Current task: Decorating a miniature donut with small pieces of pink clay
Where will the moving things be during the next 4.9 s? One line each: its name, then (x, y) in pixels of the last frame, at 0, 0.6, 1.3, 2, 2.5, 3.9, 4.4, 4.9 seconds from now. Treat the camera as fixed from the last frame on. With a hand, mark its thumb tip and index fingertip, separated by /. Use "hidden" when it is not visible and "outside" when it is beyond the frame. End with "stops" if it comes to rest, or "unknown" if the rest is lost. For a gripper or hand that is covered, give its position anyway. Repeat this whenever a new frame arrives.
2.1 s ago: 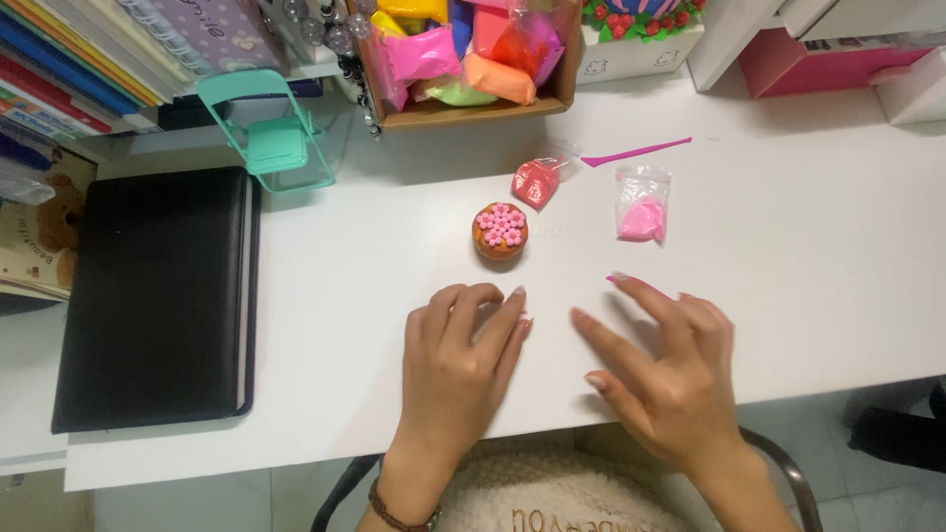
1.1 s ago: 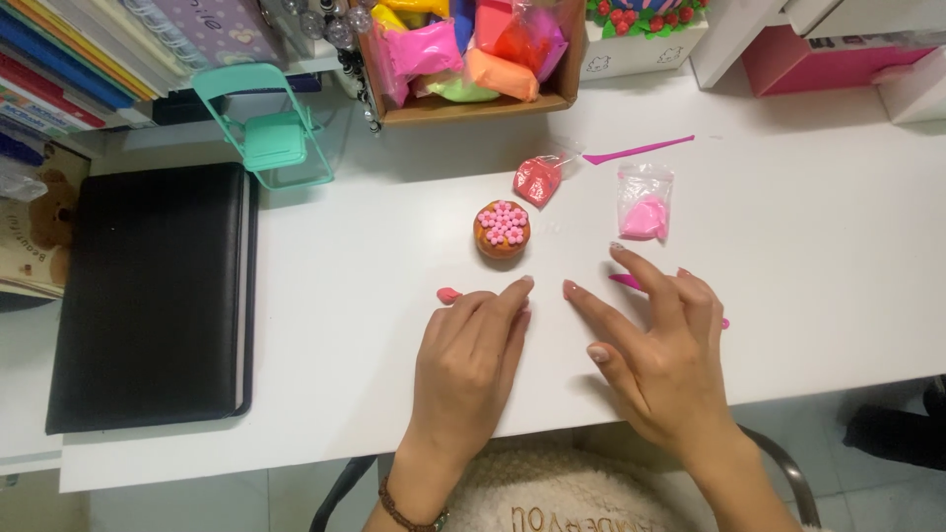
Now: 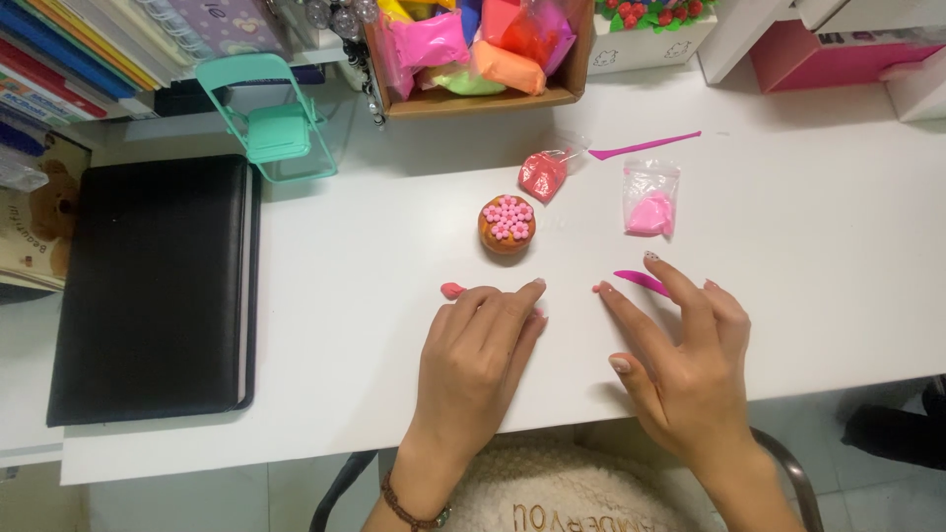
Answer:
tiny red clay ball: (596, 290) (560, 278) hidden hidden (542, 290) stops
left hand: (535, 311)/(536, 286) (541, 315)/(538, 286) (547, 315)/(538, 281) (552, 315)/(536, 279) (549, 315)/(534, 279) (485, 324)/(464, 271) stops
right hand: (620, 358)/(607, 290) (581, 342)/(571, 276) (580, 342)/(582, 273) (612, 337)/(591, 282) (612, 374)/(579, 318) (548, 415)/(533, 325) (556, 413)/(539, 327) (595, 350)/(551, 290)

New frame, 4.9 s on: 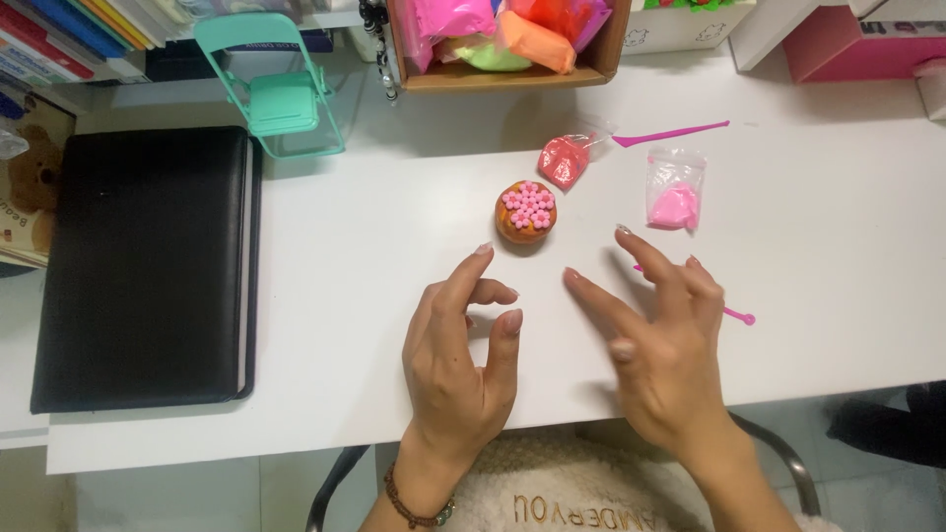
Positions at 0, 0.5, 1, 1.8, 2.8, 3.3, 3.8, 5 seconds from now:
clear bag of pink clay: (674, 192) (674, 192) (674, 192) (674, 192) (674, 192) (674, 192) (674, 192) (702, 321)
tiny pink clay ball: (572, 299) (572, 299) (572, 299) (572, 299) (584, 290) (587, 288) (601, 292) (601, 292)
left hand: (505, 313)/(486, 258) (507, 308)/(486, 256) (506, 310)/(484, 257) (518, 303)/(495, 257) (589, 326)/(568, 279) (590, 327)/(572, 280) (595, 327)/(587, 281) (763, 348)/(741, 264)
right hand: (622, 349)/(570, 283) (595, 367)/(565, 296) (592, 387)/(571, 305) (667, 338)/(598, 287) (627, 372)/(589, 291) (629, 366)/(591, 288) (741, 225)/(747, 182) (786, 343)/(860, 360)

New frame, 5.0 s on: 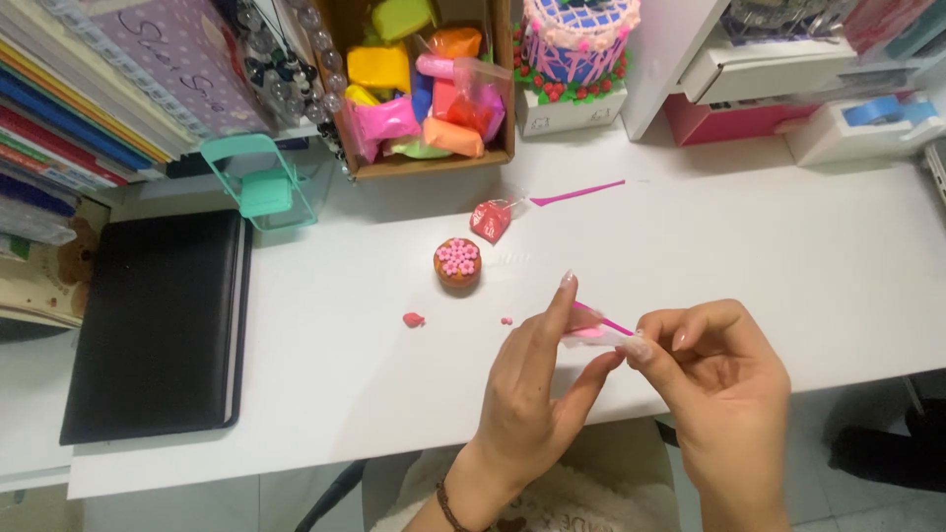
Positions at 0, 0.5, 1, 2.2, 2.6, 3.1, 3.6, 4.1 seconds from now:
clear bag of pink clay: (594, 335) (576, 392) (597, 434) (605, 453) (605, 457) (607, 464) (616, 461) (609, 423)
left hand: (612, 349)/(569, 285) (647, 429)/(603, 300) (671, 498)/(637, 340) (675, 518)/(652, 358) (678, 524)/(649, 360) outside/(649, 363) (672, 500)/(647, 371) (669, 484)/(627, 338)
right hand: (632, 345)/(680, 353) (671, 352)/(673, 345) (660, 410)/(666, 368) (656, 428)/(676, 385) (655, 431)/(676, 390) (661, 437)/(678, 400) (652, 435)/(678, 401) (640, 422)/(670, 371)

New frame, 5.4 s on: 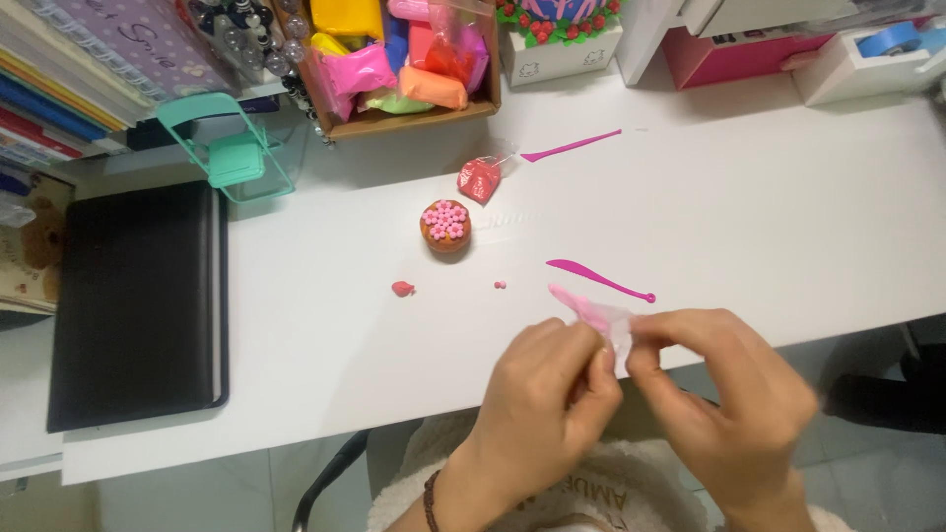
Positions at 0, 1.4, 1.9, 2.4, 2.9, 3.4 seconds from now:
clear bag of pink clay: (596, 318) (609, 327) (584, 332) (572, 327) (585, 328) (587, 359)
pink clay lump: hidden hidden (616, 332) (669, 327) (714, 264) (706, 268)
left hand: (603, 356)/(585, 388) (587, 348)/(598, 305) (607, 341)/(596, 327) (571, 323)/(562, 320) (590, 340)/(567, 340) (600, 391)/(598, 344)
right hand: (649, 322)/(642, 327) (613, 349)/(606, 332) (608, 341)/(605, 322) (654, 343)/(651, 335) (639, 340)/(702, 264) (640, 361)/(686, 278)

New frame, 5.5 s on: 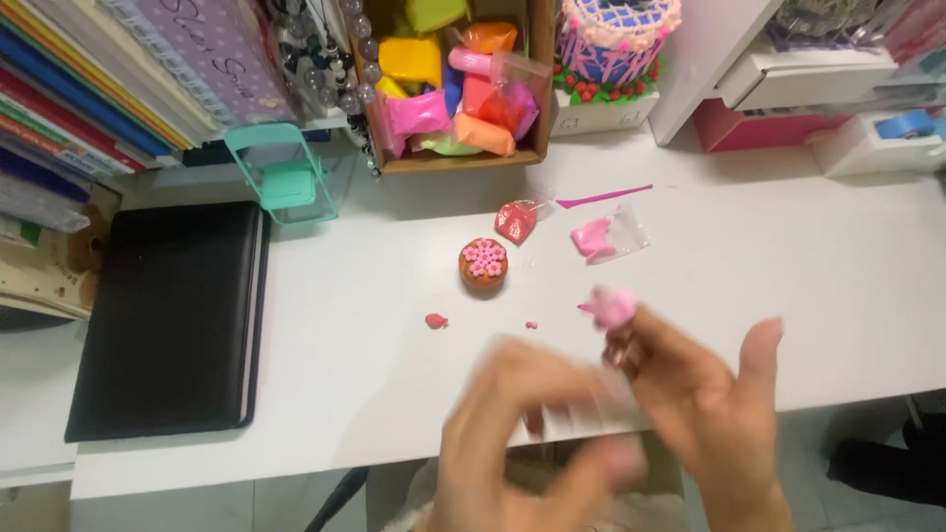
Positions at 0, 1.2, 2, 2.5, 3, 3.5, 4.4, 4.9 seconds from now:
pink clay lump: (613, 307) (560, 370) (549, 385) (489, 353) stops
small pink clay bit: hidden hidden hidden hidden hidden hidden (581, 310) (565, 320)
magenta ball-tipped clay knife: (588, 309) (588, 309) (588, 309) (588, 309) (588, 309) (588, 309) (610, 292) (623, 288)
left hand: (611, 414)/(587, 337) (560, 360)/(558, 356) (573, 383)/(549, 376) (513, 349)/(507, 347) stops
right hand: (770, 327)/(615, 301) (578, 400)/(607, 344) (588, 387)/(586, 378) (583, 316)/(581, 305) (574, 323)/(561, 298) (573, 336)/(567, 308) (629, 303)/(627, 288) (572, 347)/(568, 319)

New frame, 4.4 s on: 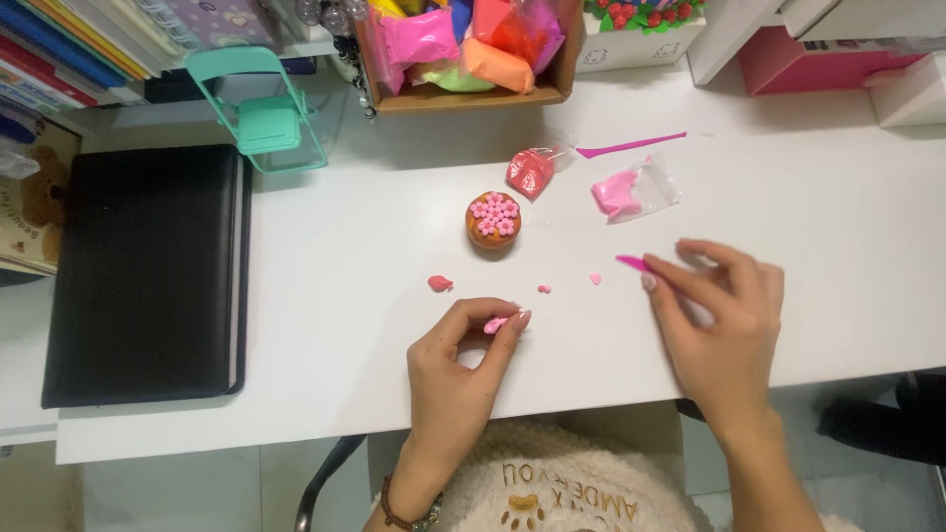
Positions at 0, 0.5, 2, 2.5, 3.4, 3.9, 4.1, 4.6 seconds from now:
small pink clay bit: (596, 279) (578, 291) hidden hidden hidden hidden hidden (584, 279)
magenta ball-tipped clay knife: (640, 266) (662, 265) (662, 265) (662, 265) (662, 265) (662, 265) (662, 265) hidden
right hand: (650, 273)/(649, 256) (585, 321)/(583, 291) (587, 285)/(606, 278) (573, 290)/(579, 252) (585, 351)/(575, 294) (598, 362)/(583, 303) (602, 367)/(585, 308) (641, 328)/(591, 276)

